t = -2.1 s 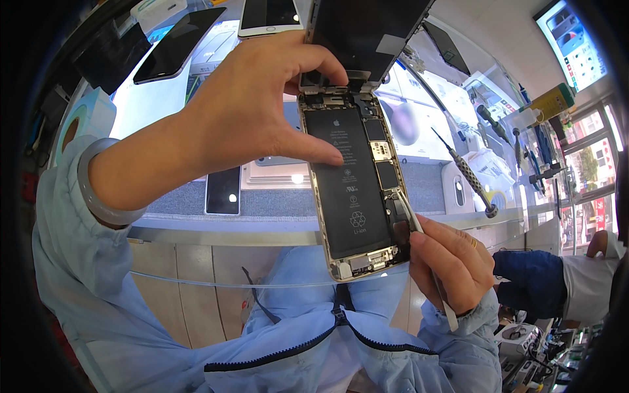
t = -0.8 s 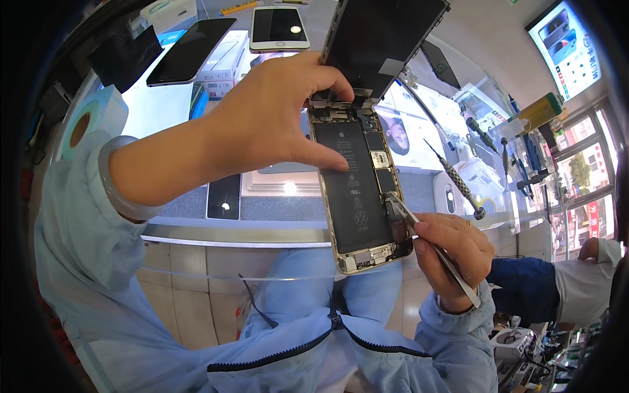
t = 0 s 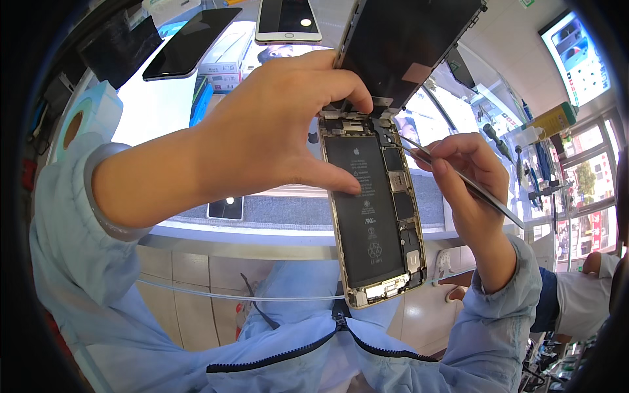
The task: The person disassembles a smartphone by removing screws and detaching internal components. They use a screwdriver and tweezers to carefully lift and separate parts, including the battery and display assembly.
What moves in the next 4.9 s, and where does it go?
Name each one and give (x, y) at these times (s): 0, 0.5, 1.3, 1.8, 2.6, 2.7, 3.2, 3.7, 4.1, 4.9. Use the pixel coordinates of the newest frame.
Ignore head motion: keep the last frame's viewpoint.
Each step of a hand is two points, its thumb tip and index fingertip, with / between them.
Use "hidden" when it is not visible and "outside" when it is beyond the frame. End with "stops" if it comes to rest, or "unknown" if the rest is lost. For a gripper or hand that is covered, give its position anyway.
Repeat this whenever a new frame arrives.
metal tweezers: (464, 181) (467, 174) (454, 197) (462, 192) (465, 188) (467, 185) (459, 142) (420, 188) (458, 191) (463, 185)
right hand: (433, 164)/(433, 151) (439, 161)/(440, 149) (432, 175)/(430, 164) (433, 172)/(433, 159) (432, 173)/(431, 159) (434, 170)/(432, 156) (440, 135)/(430, 127) (422, 181)/(420, 175) (423, 178)/(428, 165) (426, 171)/(427, 156)

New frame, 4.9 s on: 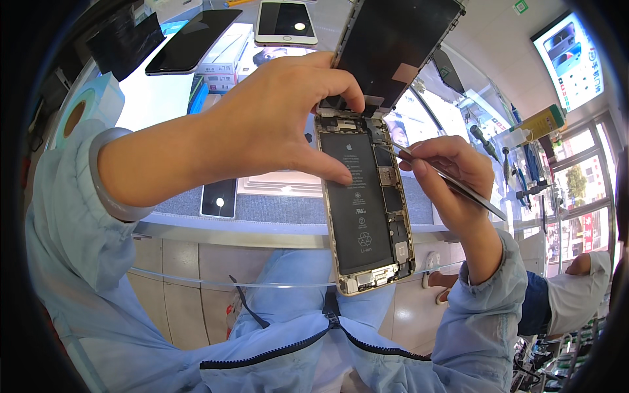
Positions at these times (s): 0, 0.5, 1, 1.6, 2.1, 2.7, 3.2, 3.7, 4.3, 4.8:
opened smartphone body with battery: (365, 198) (365, 198) (364, 198) (365, 199) (365, 198) (366, 198) (366, 204) (360, 216) (366, 220) (366, 220)
white-framed display assembly: (392, 44) (392, 43) (392, 44) (394, 45) (393, 46) (393, 44) (397, 48) (394, 51) (369, 49) (375, 32)
metal tweezers: (449, 179) (444, 175) (450, 151) (454, 165) (453, 162) (429, 203) (465, 203) (448, 184) (452, 174) (446, 203)
left hand: (329, 175)/(351, 111) (330, 174)/(352, 110) (328, 174)/(350, 110) (330, 174)/(352, 110) (330, 174)/(352, 110) (331, 175)/(352, 112) (332, 177)/(356, 115) (332, 176)/(354, 127) (327, 128)/(341, 121) (329, 107)/(351, 97)
right hand: (413, 166)/(414, 152) (406, 161)/(408, 148) (414, 141)/(408, 130) (421, 153)/(422, 142) (423, 151)/(423, 144) (403, 179)/(402, 169) (427, 176)/(433, 163) (416, 168)/(422, 157) (432, 154)/(436, 146) (418, 174)/(416, 167)

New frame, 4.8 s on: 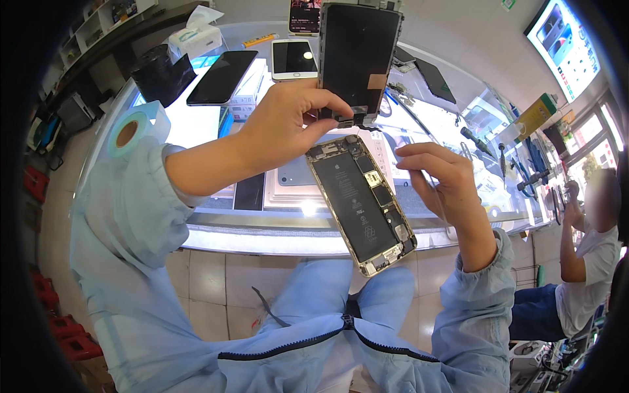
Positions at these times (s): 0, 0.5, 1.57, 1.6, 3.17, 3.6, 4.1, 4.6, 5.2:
white-framed display assembly: (357, 62) (349, 49) outside outside (324, 31) (336, 36) (345, 47) (353, 53) (413, 70)
metal tweezers: (435, 192) (414, 212) (414, 216) (415, 216) (475, 192) (510, 161) (502, 167) (503, 160) (478, 140)
left hand: (330, 125)/(346, 114) (329, 119)/(341, 105) (290, 34)/(290, 13) (292, 36)/(292, 15) (351, 95)/(361, 75) (336, 101)/(348, 83) (321, 109)/(339, 99) (323, 115)/(345, 107) (321, 129)/(336, 137)
right hand: (409, 171)/(405, 164) (386, 192)/(381, 179) (387, 194)/(382, 183) (388, 194)/(383, 183) (422, 133)/(422, 123) (490, 101)/(491, 105) (493, 125)/(493, 126) (491, 106)/(491, 104) (422, 106)/(427, 71)

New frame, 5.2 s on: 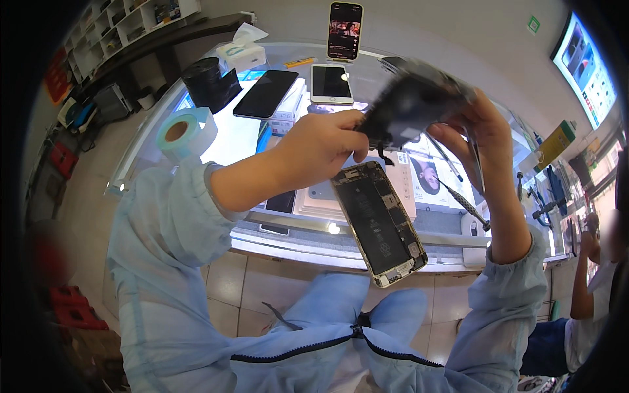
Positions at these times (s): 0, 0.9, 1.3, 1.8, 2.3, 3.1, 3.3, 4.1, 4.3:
opened smartphone body with battery: (378, 222) (378, 222) (378, 222) (378, 222) (378, 222) (366, 209) (366, 211) (375, 222) (373, 226)
white-framed display assembly: (413, 101) (280, 87) (270, 108) stops
metal tweezers: (478, 162) (433, 167) (431, 175) (438, 176) (456, 154) (410, 173) stops
precision screwdriver with perforated grip: (464, 203) (464, 203) (464, 203) (464, 203) (464, 203) (464, 203) (467, 204) (444, 98) (420, 101)
left hand: (347, 148)/(359, 156) (283, 68)/(288, 71) (274, 90)/(270, 85) (274, 94)/(266, 77) (313, 113)/(311, 83) (336, 226)/(365, 146) (336, 230)/(364, 150) (350, 243)/(366, 178) (350, 246)/(369, 181)
right hand: (429, 132)/(436, 101) (408, 151)/(410, 129) (406, 158)/(408, 141) (409, 155)/(412, 138) (466, 133)/(425, 141) (436, 162)/(426, 152) (460, 192)/(464, 178) (444, 108)/(415, 91) (419, 109)/(406, 96)

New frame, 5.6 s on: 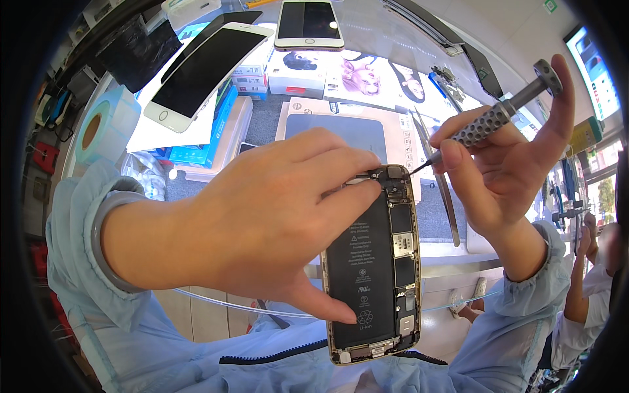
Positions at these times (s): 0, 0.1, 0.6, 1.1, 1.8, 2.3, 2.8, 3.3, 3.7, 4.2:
precision screwdriver with perforated grip: (486, 123) (487, 122) (478, 123) (481, 130) (483, 127) (478, 121) (486, 128) (481, 116) (482, 123) (492, 134)
right hand: (445, 149)/(541, 53) (448, 147)/(546, 58) (442, 152)/(545, 67) (445, 153)/(551, 68) (453, 144)/(557, 76) (447, 144)/(536, 45) (451, 149)/(548, 56) (455, 143)/(537, 48) (440, 148)/(539, 51) (450, 147)/(549, 60)

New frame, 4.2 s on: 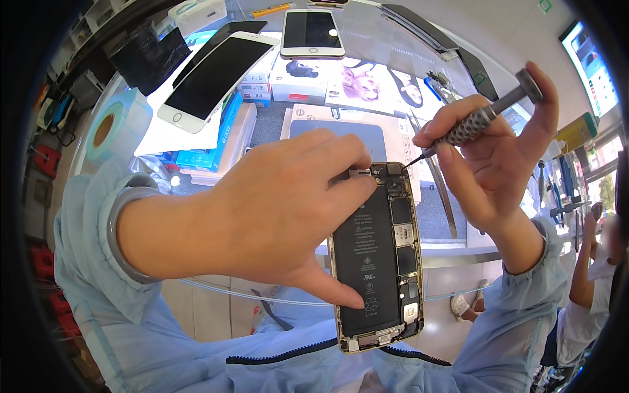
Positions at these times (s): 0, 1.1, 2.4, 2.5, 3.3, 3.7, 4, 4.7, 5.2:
metal tweezers: (436, 175) (436, 175) (436, 175) (436, 175) (436, 175) (436, 175) (436, 175) (436, 175) (436, 189)
precision screwdriver with perforated grip: (473, 124) (458, 117) (470, 122) (459, 123) (496, 86) (510, 71) (461, 112) (461, 169) (460, 164)
left hand: (342, 290)/(365, 185) (339, 295)/(373, 178) (348, 292)/(374, 180) (348, 292)/(373, 180) (421, 167)/(417, 113) (402, 89)/(403, 82) (381, 88)/(397, 87) (354, 241)/(368, 191) (360, 230)/(364, 179)
right hand: (443, 144)/(530, 57) (426, 147)/(516, 49) (439, 142)/(528, 57) (431, 142)/(525, 58) (468, 103)/(546, 53) (489, 82)/(539, 44) (459, 123)/(440, 96) (450, 151)/(459, 150) (445, 160)/(436, 148)

